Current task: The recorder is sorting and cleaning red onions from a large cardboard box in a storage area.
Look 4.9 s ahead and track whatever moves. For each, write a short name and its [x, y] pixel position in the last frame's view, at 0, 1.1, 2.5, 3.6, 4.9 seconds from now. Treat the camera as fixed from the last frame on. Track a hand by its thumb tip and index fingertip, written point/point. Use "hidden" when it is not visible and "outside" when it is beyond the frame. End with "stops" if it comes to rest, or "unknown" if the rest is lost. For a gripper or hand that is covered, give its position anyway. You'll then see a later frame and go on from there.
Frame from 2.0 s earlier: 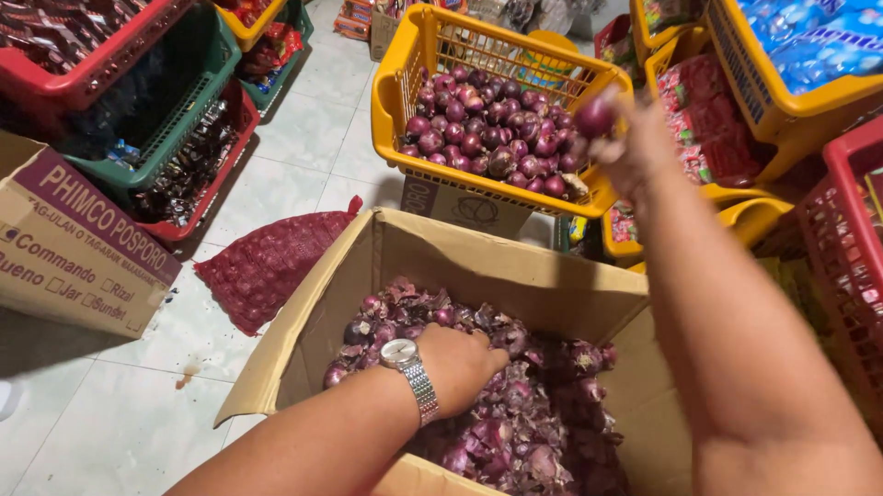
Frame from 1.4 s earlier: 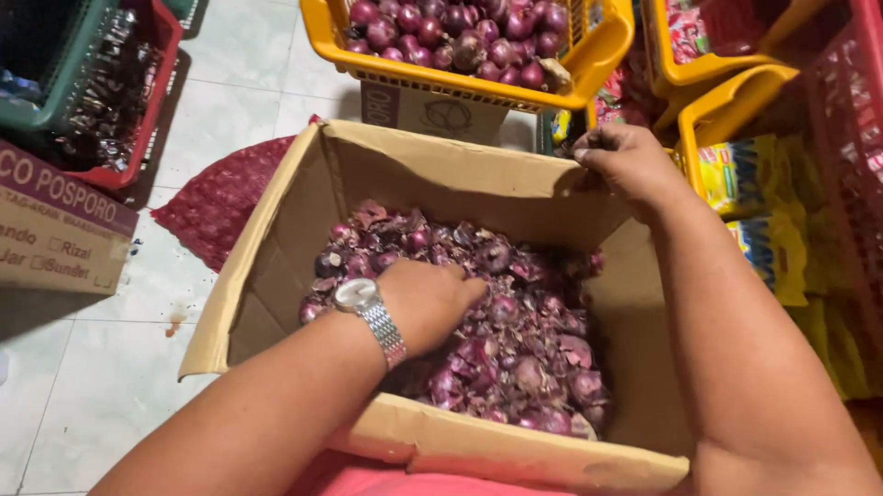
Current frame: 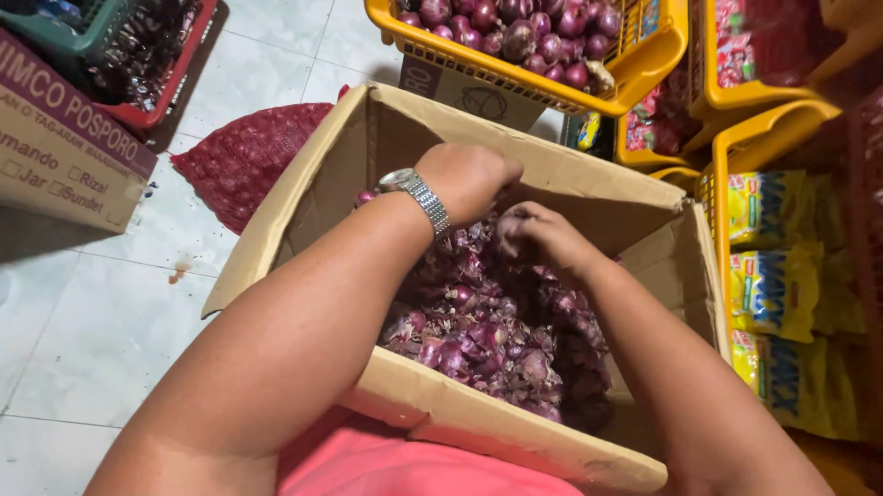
large red onion: hidden [552, 181] [565, 146] [586, 176] [569, 201]
left hand: [494, 186]/[503, 189] [544, 216]/[565, 143] [540, 138]/[578, 108] [559, 184]/[569, 139] [538, 192]/[543, 172]
right hand: [512, 228]/[504, 218] [570, 203]/[571, 171] [584, 213]/[589, 196] [554, 210]/[603, 133] [548, 240]/[559, 168]

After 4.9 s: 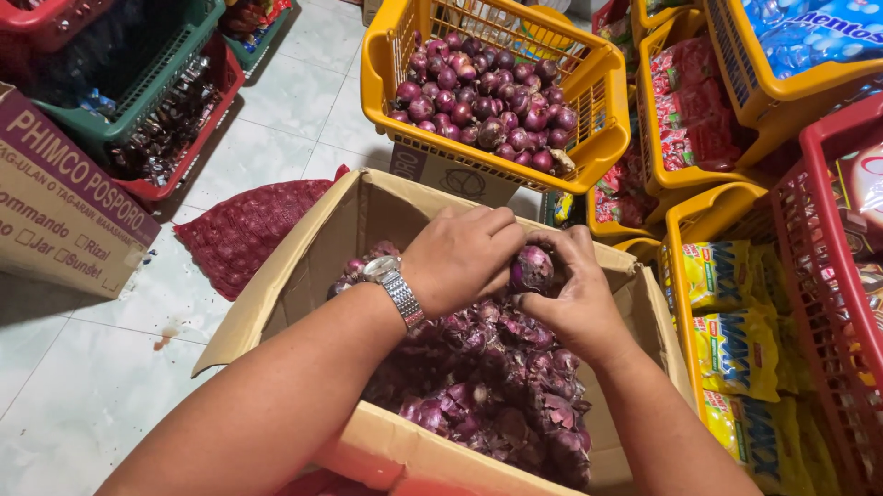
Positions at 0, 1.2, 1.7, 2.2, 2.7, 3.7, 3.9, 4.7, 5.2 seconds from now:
large red onion: [533, 269] [538, 245] [557, 254] [534, 254] [526, 255] [527, 254] [528, 256] stops
left hand: [505, 260]/[510, 244] [503, 236]/[503, 225] [491, 223]/[500, 211] [496, 248]/[508, 233] [501, 253]/[500, 237] [497, 247]/[494, 238] [497, 249]/[492, 239] [497, 242]/[498, 227] [508, 260]/[515, 230]
right hand: [517, 303]/[524, 241] [558, 249]/[556, 227] [602, 248]/[564, 224] [559, 241]/[552, 223] [540, 253]/[530, 220] [532, 274]/[537, 227] [532, 280]/[537, 229] [547, 290]/[549, 230] [524, 277]/[529, 235]

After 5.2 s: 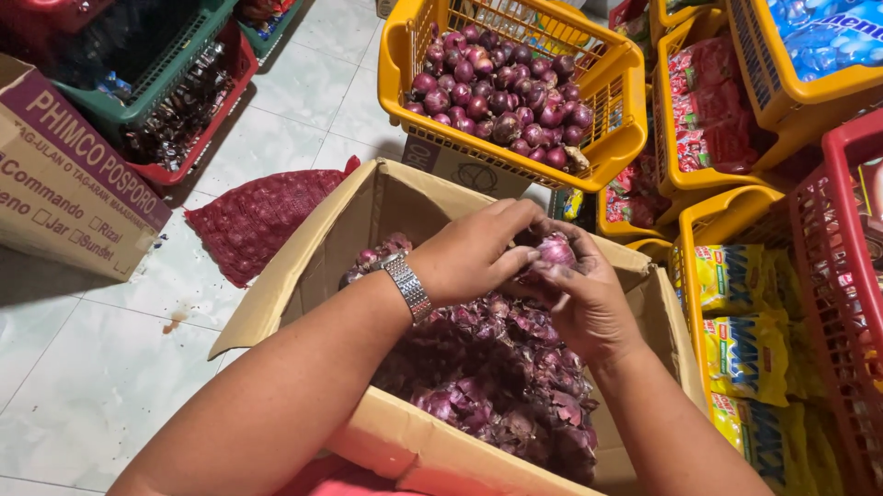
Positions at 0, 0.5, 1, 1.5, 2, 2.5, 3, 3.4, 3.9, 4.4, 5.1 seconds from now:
large red onion: [552, 258] [553, 259] [566, 259] [579, 244] [625, 237] [564, 242] [550, 255] [556, 248] [567, 255] stops
left hand: [531, 255]/[539, 225] [532, 264]/[544, 242] [506, 215]/[510, 203] [506, 206]/[510, 196] [483, 199]/[488, 191] [530, 258]/[538, 219] [524, 243]/[536, 228] [501, 238]/[515, 224] [508, 244]/[523, 224] [528, 247]/[536, 226] [539, 252]/[552, 228]
right hand: [545, 272]/[551, 231] [516, 284]/[550, 225] [570, 282]/[579, 223] [589, 244]/[576, 215] [660, 218]/[616, 220] [602, 221]/[571, 221] [586, 239]/[554, 229] [596, 233]/[563, 223] [554, 269]/[564, 223] [590, 232]/[577, 225] [591, 230]/[562, 225]

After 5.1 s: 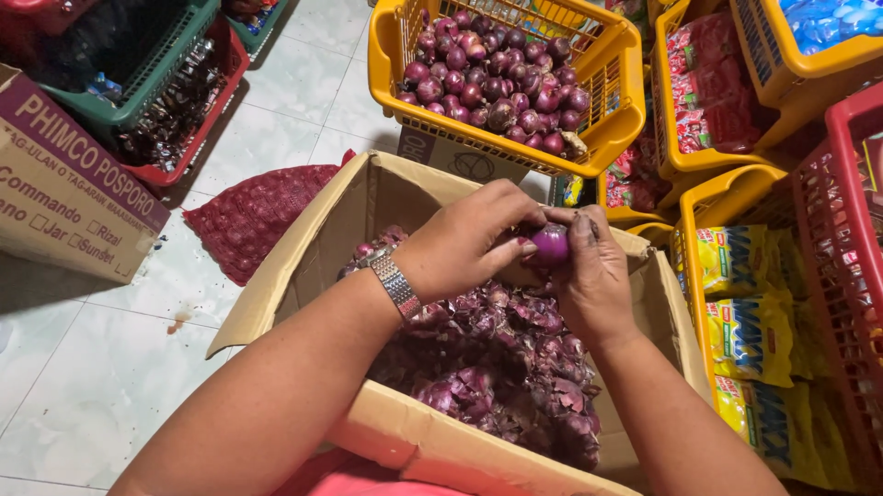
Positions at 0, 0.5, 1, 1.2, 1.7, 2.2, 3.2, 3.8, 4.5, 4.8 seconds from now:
large red onion: [548, 245] [542, 226] [537, 228] [536, 226] [535, 232] [526, 227] [531, 237] [506, 202] [522, 234] [517, 229]
left hand: [525, 245]/[537, 221] [536, 260]/[542, 187] [535, 275]/[547, 193] [538, 274]/[545, 189] [537, 279]/[544, 196] [520, 270]/[534, 194] [522, 277]/[553, 193] [518, 247]/[523, 170] [522, 275]/[540, 206] [515, 263]/[530, 202]
right hand: [577, 220]/[548, 217] [569, 218]/[571, 206] [578, 239]/[595, 237] [579, 238]/[594, 232] [559, 243]/[572, 232] [565, 227]/[555, 235] [566, 245]/[561, 238] [543, 250]/[544, 261] [518, 256]/[541, 207] [520, 241]/[536, 203]

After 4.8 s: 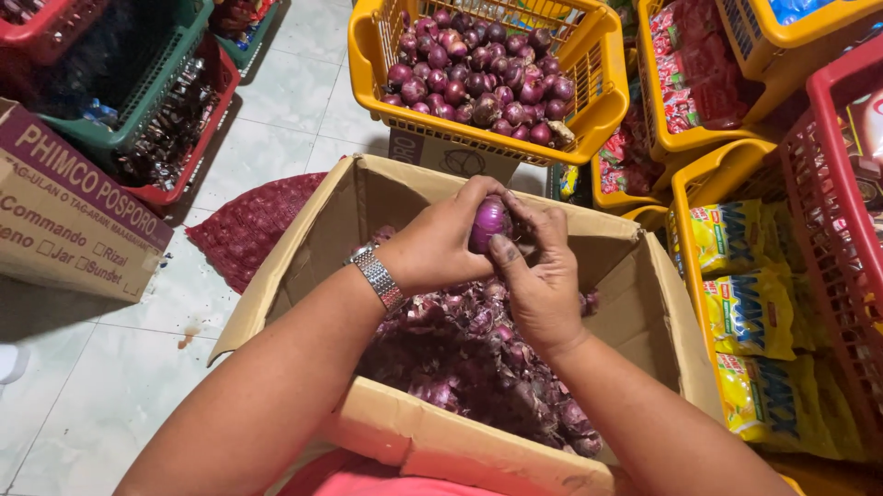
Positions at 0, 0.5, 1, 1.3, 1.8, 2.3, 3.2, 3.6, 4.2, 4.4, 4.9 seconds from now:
large red onion: [490, 223] [494, 229] [497, 222] [513, 224] [526, 231] [512, 243] [508, 252] [499, 256] [499, 258] [509, 247] [497, 253]
left hand: [492, 258]/[502, 195] [485, 262]/[502, 190] [471, 255]/[511, 178] [482, 261]/[517, 185] [504, 263]/[517, 195] [490, 251]/[497, 225] [478, 255]/[477, 239] [472, 252]/[470, 246] [462, 240]/[462, 234] [455, 241]/[462, 226] [456, 257]/[469, 232]
right hand: [492, 235]/[505, 196] [531, 208]/[518, 194] [504, 234]/[503, 205] [489, 239]/[509, 207] [564, 205]/[528, 186] [548, 210]/[505, 204] [540, 208]/[497, 225] [524, 217]/[495, 231] [481, 275]/[484, 227] [520, 236]/[503, 216] [524, 236]/[496, 221]

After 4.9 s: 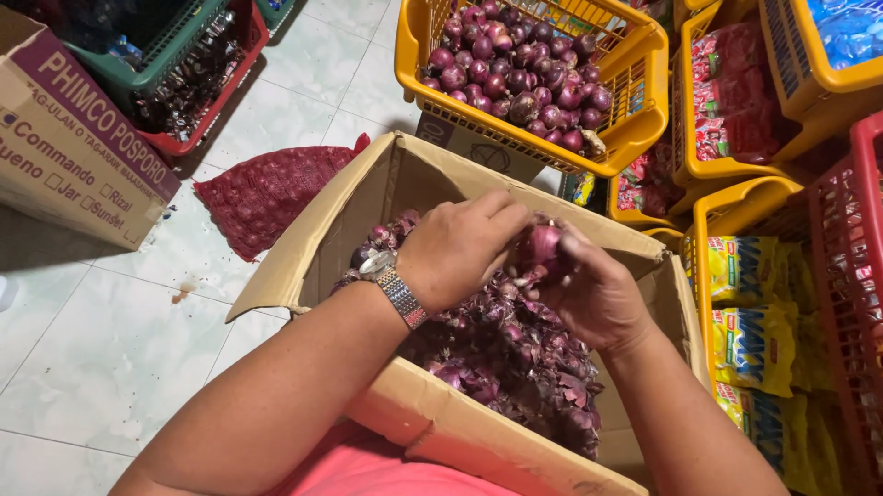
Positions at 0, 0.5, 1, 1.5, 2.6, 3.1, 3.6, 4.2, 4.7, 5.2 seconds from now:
large red onion: [544, 249] [545, 245] [540, 248] [540, 239] [536, 240] [531, 245] [530, 249] [522, 284] [603, 255] [550, 237]
left hand: [505, 246]/[522, 224] [519, 243]/[518, 227] [511, 242]/[510, 234] [498, 240]/[508, 225] [505, 254]/[506, 230] [501, 240]/[503, 232] [501, 240]/[502, 234] [483, 221]/[483, 213] [464, 210]/[466, 194] [474, 234]/[491, 215]
right hand: [574, 236]/[544, 217] [528, 263]/[539, 216] [521, 263]/[535, 221] [570, 235]/[539, 211] [541, 250]/[544, 222] [532, 252]/[542, 229] [536, 265]/[538, 220] [544, 309]/[509, 245] [648, 253]/[602, 211] [578, 218]/[542, 210]

